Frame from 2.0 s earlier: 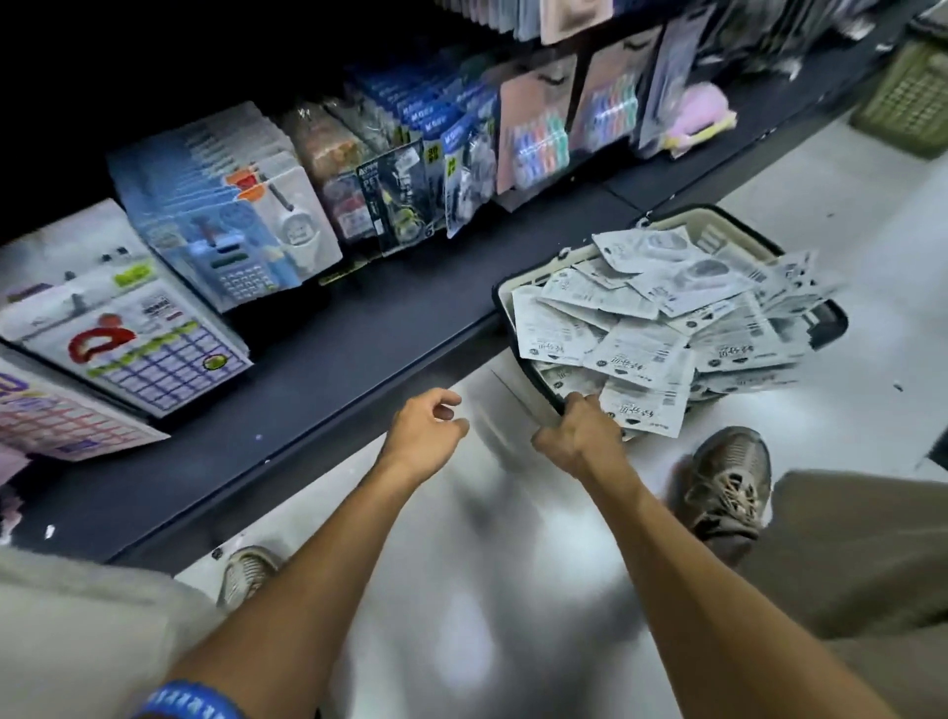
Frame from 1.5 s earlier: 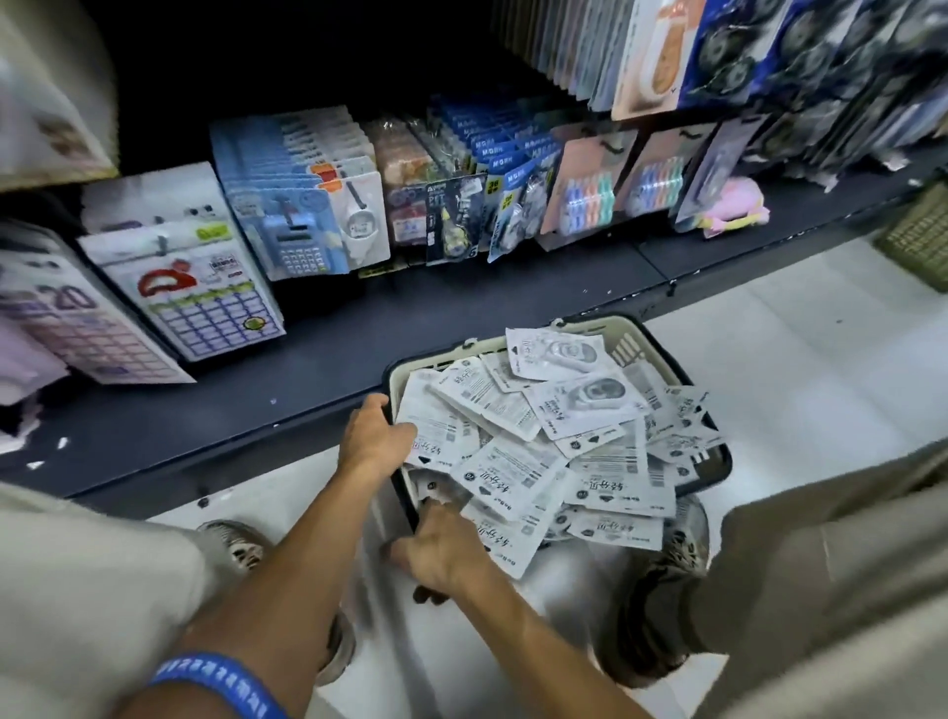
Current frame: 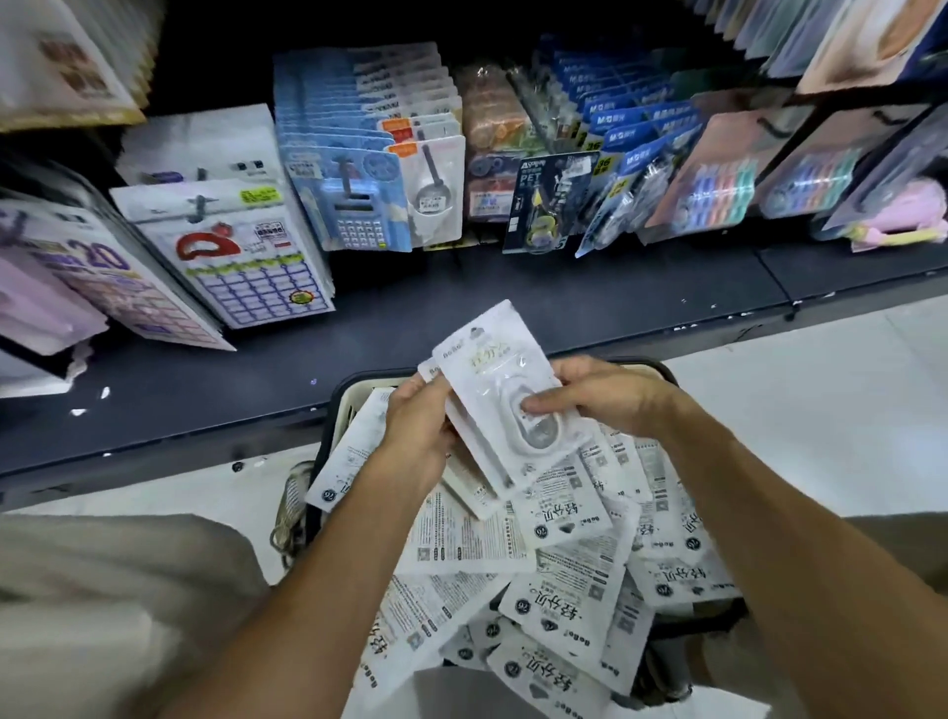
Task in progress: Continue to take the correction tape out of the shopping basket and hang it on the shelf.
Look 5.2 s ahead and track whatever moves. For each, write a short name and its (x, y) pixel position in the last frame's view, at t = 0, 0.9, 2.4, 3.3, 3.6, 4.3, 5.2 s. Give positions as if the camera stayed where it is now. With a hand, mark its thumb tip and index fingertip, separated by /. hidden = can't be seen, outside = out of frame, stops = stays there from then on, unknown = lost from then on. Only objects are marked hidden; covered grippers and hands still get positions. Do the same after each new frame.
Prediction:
white correction tape pack: hidden hidden hidden (522, 444) (513, 457) (645, 312) outside
white correction tape pack: hidden hidden (440, 419) (421, 435) (426, 445) (492, 316) outside
white correction tape pack: (512, 393) (526, 446) (431, 496) (426, 513) (428, 536) (506, 451) outside
white correction tape pack: (467, 430) (417, 445) hidden hidden hidden hidden hidden
left hand: (457, 351)/(471, 362) (432, 435)/(408, 406) (422, 389)/(438, 414) (452, 438)/(422, 432) (457, 449)/(422, 441) (528, 303)/(470, 279) outside
right hand: (525, 409)/(514, 404) (529, 441)/(538, 436) (455, 432)/(458, 458) (562, 438)/(536, 424) (532, 465)/(495, 438) (662, 247)/(664, 251) outside

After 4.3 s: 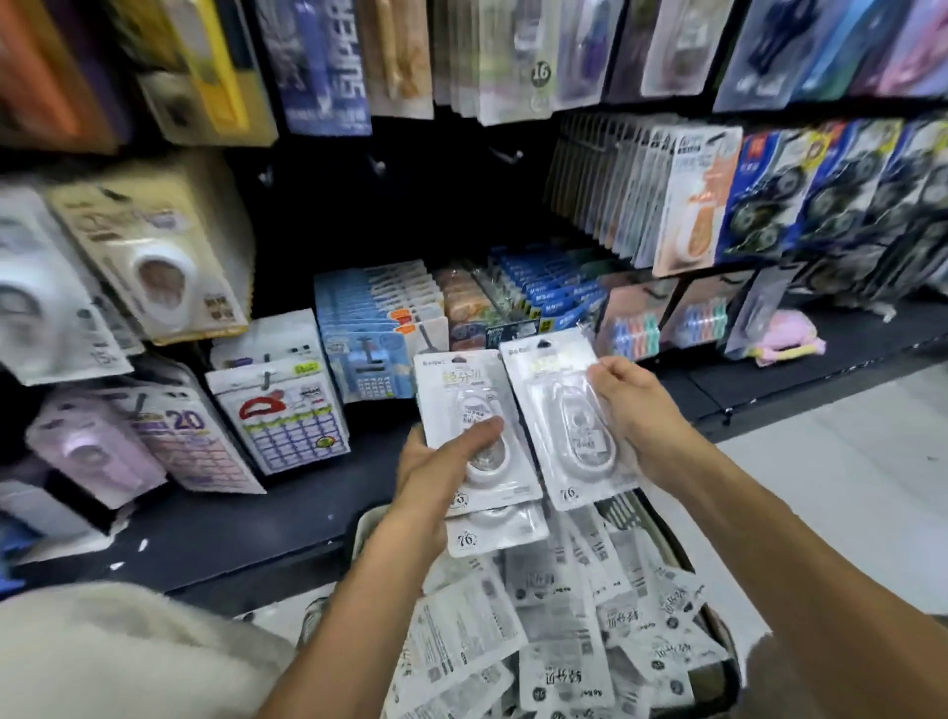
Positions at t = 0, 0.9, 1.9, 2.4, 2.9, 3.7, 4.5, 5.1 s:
white correction tape pack: (572, 418) (269, 253) (242, 235) (252, 246) (166, 145) (166, 145) hidden hidden
white correction tape pack: (476, 431) (81, 254) (95, 302) (101, 293) (147, 286) (285, 253) hidden hidden
white correction tape pack: (495, 526) (135, 378) hidden hidden (16, 257) (111, 289) (274, 255) (228, 170)
white correction tape pack: hidden hidden hidden hidden hidden hidden (200, 309) (263, 307)
left hand: (497, 419)/(459, 409) (104, 261)/(104, 237) (93, 296)/(76, 250) (93, 282)/(74, 238) (162, 269)/(112, 234) (102, 253)/(74, 220) (83, 256)/(58, 221) (155, 256)/(143, 228)
right hand: (579, 378)/(579, 380) (289, 274)/(278, 216) (284, 270)/(292, 222) (300, 271)/(309, 224) (157, 269)/(195, 240) (310, 262)/(305, 238) (314, 267)/(327, 266) (217, 313)/(233, 279)

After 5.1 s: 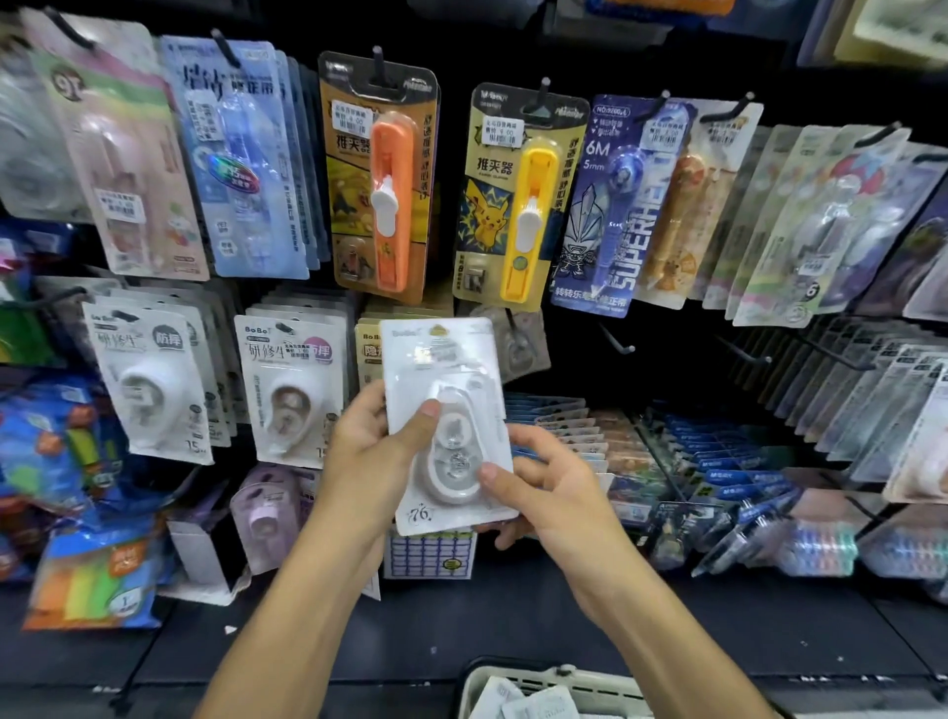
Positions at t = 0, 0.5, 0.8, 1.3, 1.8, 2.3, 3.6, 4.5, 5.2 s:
white correction tape pack: (447, 424) (541, 434) (491, 364) stops
white correction tape pack: hidden hidden hidden hidden hidden hidden outside (477, 650) (504, 704)
white correction tape pack: hidden hidden hidden outside outside outside (517, 654) hidden hidden
left hand: (432, 403)/(431, 377) (427, 406)/(412, 357) (427, 421)/(416, 379) outside outside outside (528, 666)/(511, 630) (513, 653)/(490, 610) (553, 678)/(556, 690)
right hand: (474, 471)/(483, 433) (569, 461)/(567, 430) (534, 470)/(557, 423) outside outside outside outside outside (589, 669)/(594, 702)

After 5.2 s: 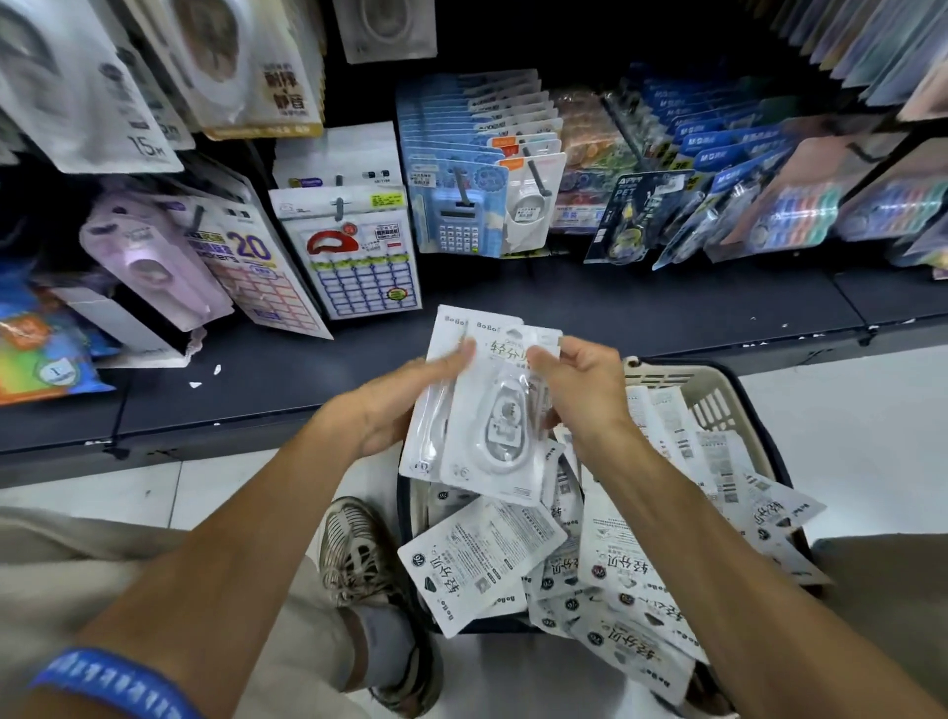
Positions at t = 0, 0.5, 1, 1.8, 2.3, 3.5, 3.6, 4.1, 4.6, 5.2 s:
white correction tape pack: (480, 557) (469, 573) (533, 153) outside hidden hidden hidden hidden hidden hidden
white correction tape pack: (502, 412) (457, 328) outside outside outside outside outside hidden hidden hidden
white correction tape pack: (440, 388) (387, 317) outside outside (138, 47) outside outside outside outside outside
left hand: (485, 359)/(495, 373) (461, 331)/(449, 291) outside outside outside outside outside outside outside outside
right hand: (529, 352)/(533, 377) (529, 569)/(466, 516) (573, 164)/(528, 170) outside outside outside outside outside outside outside

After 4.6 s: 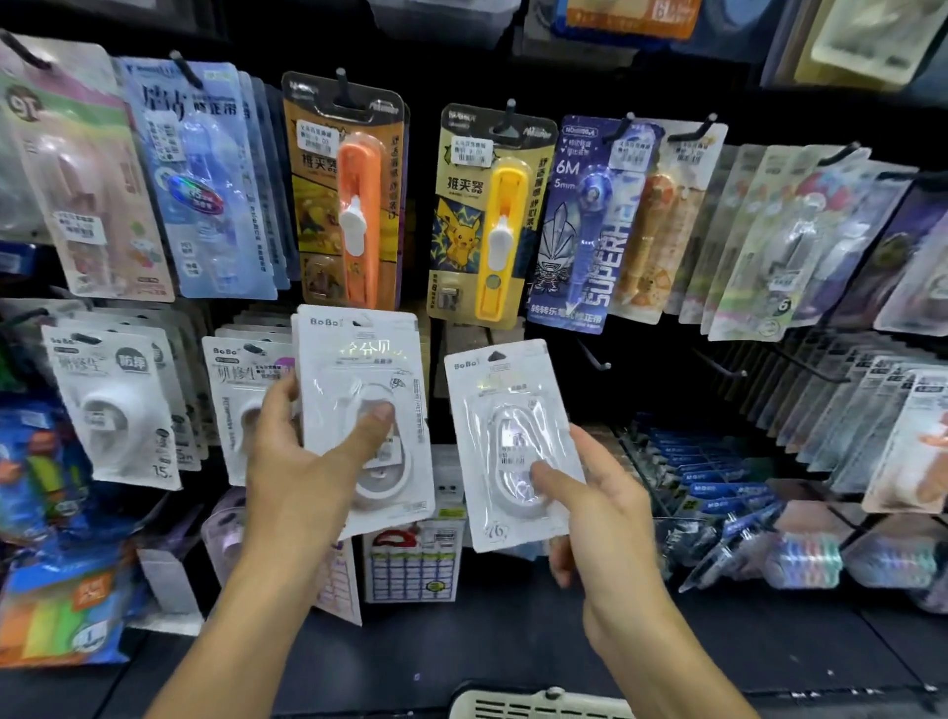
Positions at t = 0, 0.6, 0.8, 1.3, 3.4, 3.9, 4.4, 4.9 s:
white correction tape pack: (512, 445) (484, 368) hidden hidden hidden hidden hidden hidden
white correction tape pack: (367, 421) (393, 435) (456, 426) (505, 471) hidden hidden hidden hidden
white correction tape pack: hidden hidden (384, 405) (383, 420) (473, 384) stops
left hand: (382, 404)/(332, 365) (422, 428)/(373, 390) (439, 433)/(406, 395) (377, 398)/(369, 374) outside outside outside outside
right hand: (535, 461)/(544, 412) (458, 454)/(490, 393) (475, 445)/(485, 424) (531, 468)/(536, 434) outside unknown

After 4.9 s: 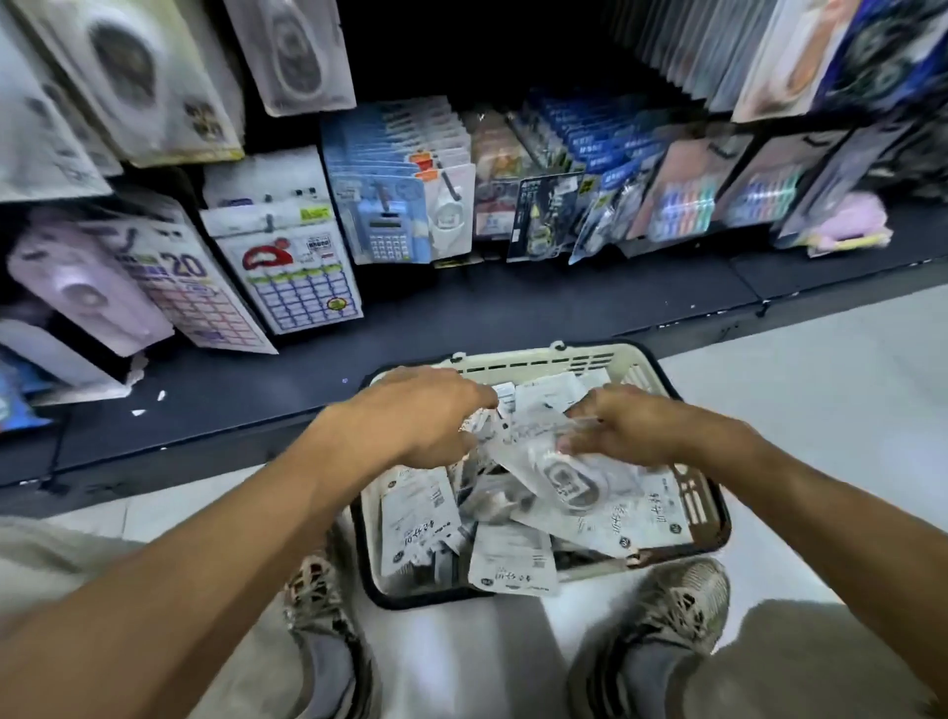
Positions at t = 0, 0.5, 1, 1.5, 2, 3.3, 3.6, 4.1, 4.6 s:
white correction tape pack: (555, 463) (497, 186) (412, 130) outside outside outside outside hidden hidden
white correction tape pack: hidden (520, 327) (447, 284) (82, 3) outside (286, 42) (270, 33) outside outside
white correction tape pack: hidden (405, 292) (368, 301) outside outside outside outside outside (275, 29)
left hand: (476, 422)/(489, 395) (483, 244)/(491, 233) (464, 255)/(450, 195) (134, 50)/outside outside outside outside outside outside
right hand: (555, 436)/(588, 448) (515, 196)/(495, 209) (455, 148)/(486, 126) (327, 30)/outside (282, 32)/outside (284, 40)/outside (277, 24)/outside (177, 61)/outside (298, 89)/outside

